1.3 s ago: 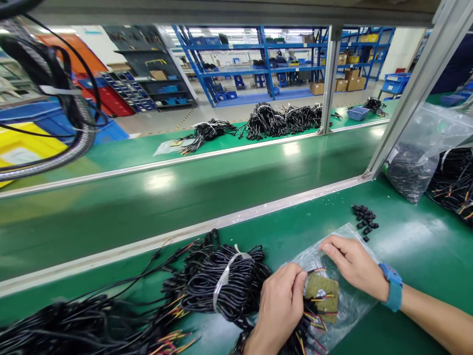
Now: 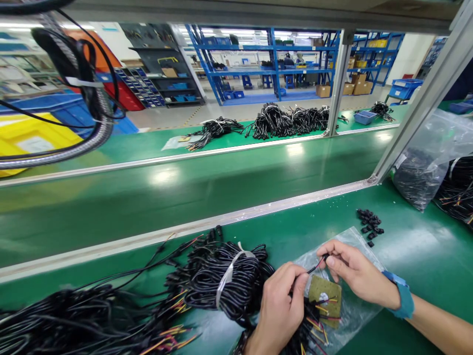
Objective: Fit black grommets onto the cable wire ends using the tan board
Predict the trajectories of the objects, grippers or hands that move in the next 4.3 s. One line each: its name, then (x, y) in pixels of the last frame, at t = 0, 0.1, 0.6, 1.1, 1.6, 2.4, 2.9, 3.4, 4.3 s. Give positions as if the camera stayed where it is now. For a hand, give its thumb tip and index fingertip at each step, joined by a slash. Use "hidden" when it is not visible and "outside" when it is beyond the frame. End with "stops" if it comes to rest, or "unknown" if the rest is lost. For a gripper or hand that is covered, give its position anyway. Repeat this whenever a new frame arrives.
small black grommet: (325, 256) (325, 256) (327, 258) (326, 259) (325, 263) (318, 274) stops
right hand: (325, 259)/(318, 258) (325, 258)/(318, 257) (325, 261)/(319, 261) (325, 261)/(318, 261) (325, 266)/(319, 270) (321, 278)/(313, 275) (309, 279)/(304, 271) (314, 279)/(307, 272) (315, 276)/(314, 279)

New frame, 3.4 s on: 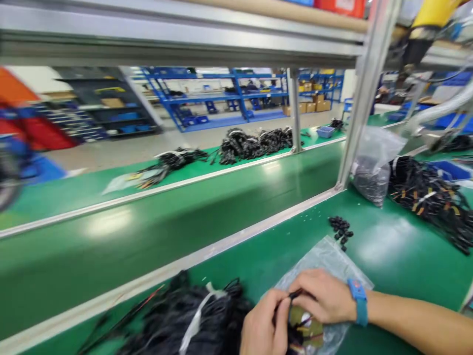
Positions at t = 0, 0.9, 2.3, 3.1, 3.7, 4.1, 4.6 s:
black cable bundle with white tie: (198, 320) (198, 320) (198, 320) (198, 320) (198, 320) outside (218, 330)
left hand: (288, 303)/(290, 311) (287, 302)/(292, 309) (285, 304)/(288, 321) (285, 303)/(288, 319) (289, 307)/(293, 309) (256, 347)/(255, 297) outside/(225, 313)
right hand: (294, 305)/(288, 299) (295, 300)/(296, 304) (296, 306)/(296, 312) (296, 306)/(293, 309) (306, 284)/(298, 276) (309, 263)/(302, 261) (306, 269)/(300, 270)

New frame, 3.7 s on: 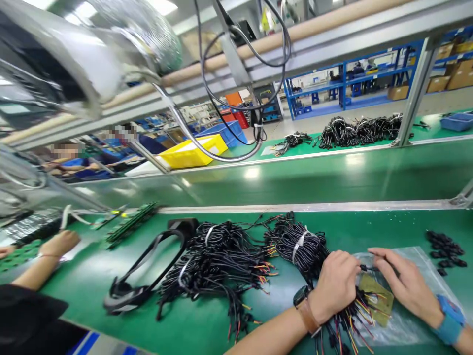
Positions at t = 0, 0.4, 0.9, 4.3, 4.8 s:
black cable bundle with white tie: (300, 246) (308, 259) (306, 248) hidden hidden
left hand: (356, 269)/(360, 274) (330, 272)/(336, 243) (297, 262)/(313, 242) unknown
right hand: (378, 264)/(370, 254) (386, 250)/(377, 247) (381, 253)/(372, 252) outside outside

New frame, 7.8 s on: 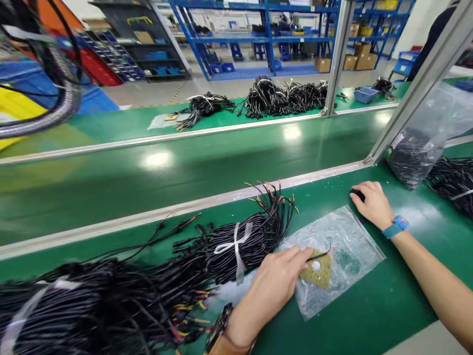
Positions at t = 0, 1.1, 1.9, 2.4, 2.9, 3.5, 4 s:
small black grommet: hidden hidden hidden (323, 244) (322, 244) (326, 229) (321, 238)
left hand: (301, 263)/(312, 258) (282, 267)/(291, 271) unknown
right hand: (352, 194)/(351, 191) (321, 268)/(315, 262) (307, 265)/(307, 257) (325, 250)/(317, 248) (324, 250)/(316, 247) (325, 232)/(322, 229) (324, 237)/(317, 238)

